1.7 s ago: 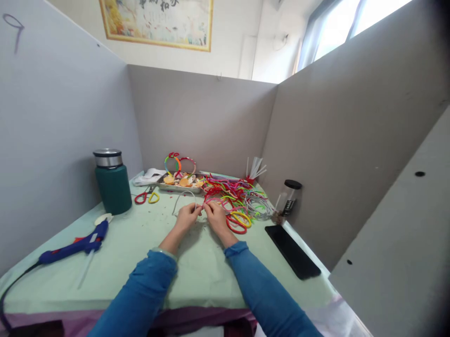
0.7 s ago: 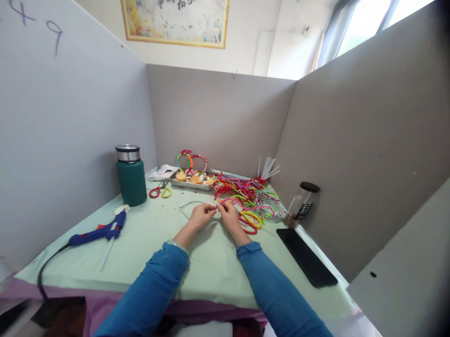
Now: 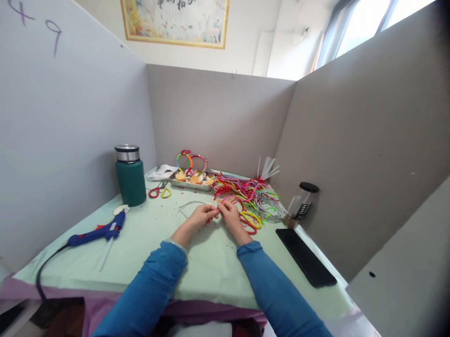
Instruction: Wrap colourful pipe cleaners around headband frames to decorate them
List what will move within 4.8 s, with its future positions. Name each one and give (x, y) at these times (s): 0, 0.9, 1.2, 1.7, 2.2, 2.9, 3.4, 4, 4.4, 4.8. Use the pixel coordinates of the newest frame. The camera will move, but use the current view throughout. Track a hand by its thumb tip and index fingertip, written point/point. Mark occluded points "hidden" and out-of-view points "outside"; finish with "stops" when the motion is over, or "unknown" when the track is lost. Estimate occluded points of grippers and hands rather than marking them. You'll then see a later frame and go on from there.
pink pipe cleaner: (221, 204) (228, 212) (213, 211) (213, 207) (216, 206) (214, 205) (218, 216) (216, 226) (215, 229) (215, 233)
left hand: (220, 211)/(217, 216) (224, 216)/(221, 223) (218, 210)/(215, 213) (217, 209)/(214, 212) (217, 207)/(210, 212) (215, 209)/(211, 212) (219, 218)/(217, 220) (212, 201)/(212, 205) (208, 199)/(209, 198) (208, 199)/(210, 199)
right hand: (220, 205)/(223, 211) (229, 198)/(226, 204) (217, 203)/(213, 206) (219, 204)/(221, 212) (219, 204)/(222, 211) (217, 205)/(221, 213) (221, 202)/(219, 206) (213, 211)/(215, 217) (211, 216)/(212, 221) (208, 221)/(213, 227)

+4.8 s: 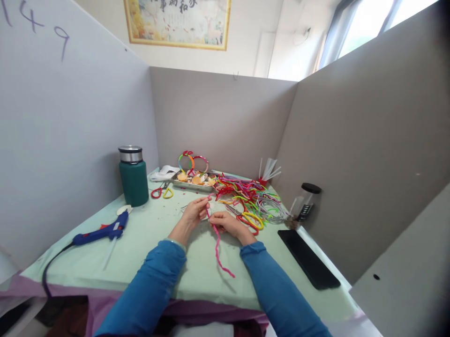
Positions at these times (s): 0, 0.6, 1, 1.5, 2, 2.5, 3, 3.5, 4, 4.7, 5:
pink pipe cleaner: (217, 234) (198, 246) (201, 236) (202, 226) (195, 223) (202, 237) (211, 239) (212, 239) (213, 239) (215, 232) (215, 221)
left hand: (210, 200)/(212, 200) (221, 210)/(217, 214) stops
right hand: (210, 222)/(215, 227) (219, 205)/(220, 210) (219, 207)/(221, 213) (224, 203)/(224, 209) (222, 203)/(224, 210) (224, 203)/(223, 207) (223, 203)/(221, 207) (219, 206)/(221, 212) (218, 208)/(220, 213) (224, 203)/(226, 208) (230, 200)/(232, 204)

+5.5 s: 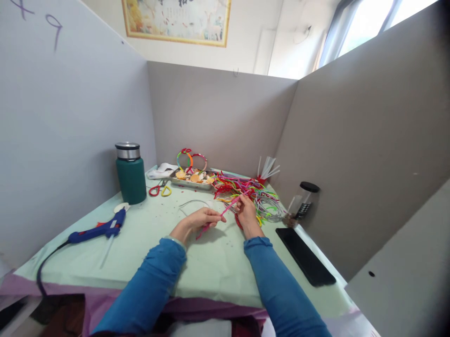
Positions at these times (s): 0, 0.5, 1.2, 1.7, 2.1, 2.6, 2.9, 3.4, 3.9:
pink pipe cleaner: (224, 212) (221, 207) (238, 199) (245, 199) (245, 196) (247, 200) (243, 189) (240, 186) (218, 174)
left hand: (222, 219)/(225, 223) (219, 211)/(220, 217) (221, 217)/(223, 219) (218, 215)/(220, 213) (219, 212)/(220, 214) (218, 210)/(215, 213) (219, 211)/(217, 214) (219, 212)/(218, 216) (212, 203)/(211, 203)
right hand: (240, 195)/(243, 198) (222, 200)/(224, 209) (241, 194)/(240, 201) (228, 198)/(227, 204) (222, 203)/(225, 213) (222, 202)/(224, 211) (220, 204)/(224, 213) (220, 204)/(224, 214) (238, 205)/(239, 208)

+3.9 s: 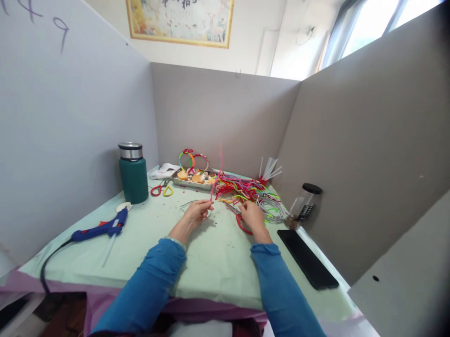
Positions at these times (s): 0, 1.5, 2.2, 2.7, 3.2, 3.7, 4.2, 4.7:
thin silver headband frame: (196, 201) (204, 208) (204, 208) (204, 207) (205, 206) (199, 201) stops
pink pipe cleaner: (219, 175) (201, 173) (201, 174) (200, 174) (200, 170) (243, 188) (239, 191) (245, 196)
large scissors with red and yellow handles: (241, 217) (225, 212) (225, 212) (225, 212) (233, 210) (246, 215) stops
left hand: (213, 203)/(212, 204) (206, 200)/(205, 200) (206, 202)/(205, 201) (206, 201)/(205, 200) (206, 200)/(205, 199) (220, 212)/(218, 216) (223, 217)/(219, 220) (222, 216)/(220, 219)
right hand: (239, 206)/(240, 209) (222, 217)/(223, 205) (226, 216)/(223, 206) (227, 215)/(223, 206) (234, 213)/(235, 205) (221, 205)/(221, 210) (224, 204)/(228, 211) (228, 201)/(228, 206)

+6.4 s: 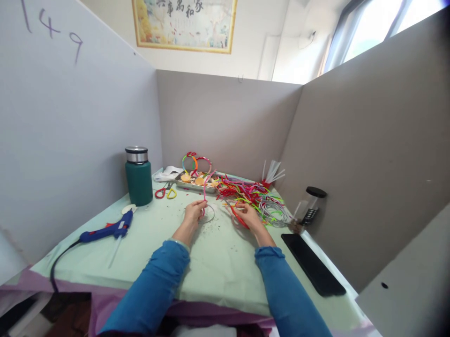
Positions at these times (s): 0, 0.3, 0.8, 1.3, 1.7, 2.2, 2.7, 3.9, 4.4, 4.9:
pink pipe cleaner: (207, 179) (204, 180) (204, 180) (206, 180) (204, 181) (204, 181) (215, 181) (236, 208) stops
large scissors with red and yellow handles: (236, 213) (229, 212) (227, 213) (227, 213) (227, 213) (227, 212) (235, 213) (244, 218) stops
left hand: (208, 202)/(206, 201) (208, 201)/(206, 201) (208, 201)/(206, 202) (209, 202)/(206, 202) (208, 202)/(206, 200) (207, 201)/(205, 200) (213, 204)/(211, 204) (228, 220)/(226, 225) (227, 221)/(225, 226) (224, 216)/(220, 218)
right hand: (233, 210)/(235, 207) (227, 215)/(225, 205) (228, 219)/(224, 207) (227, 218)/(225, 208) (228, 217)/(225, 207) (229, 215)/(226, 206) (236, 210)/(235, 208) (236, 203)/(239, 210) (246, 200)/(245, 206) (254, 200)/(253, 204)

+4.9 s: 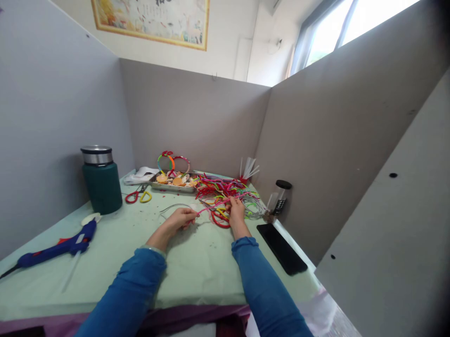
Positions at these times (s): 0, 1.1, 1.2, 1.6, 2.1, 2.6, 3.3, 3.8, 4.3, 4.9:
pink pipe cleaner: (215, 206) (214, 206) (214, 206) (211, 204) (213, 203) (209, 206) (209, 203) (212, 190) (220, 191) (225, 192)
left hand: (201, 215)/(198, 217) (196, 213)/(191, 216) (196, 213)/(192, 216) (197, 211)/(194, 214) (201, 215)/(197, 221) (199, 213)/(194, 218) (189, 217)/(187, 218) (182, 197)/(181, 198) (176, 197)/(175, 200) (172, 196)/(172, 196)
right hand: (231, 196)/(230, 200) (229, 197)/(230, 196) (229, 196)/(229, 197) (209, 204)/(208, 203) (208, 203)/(209, 211) (201, 212)/(197, 210) (205, 209)/(201, 208) (211, 208)/(206, 207) (223, 201)/(218, 199) (229, 196)/(224, 196)

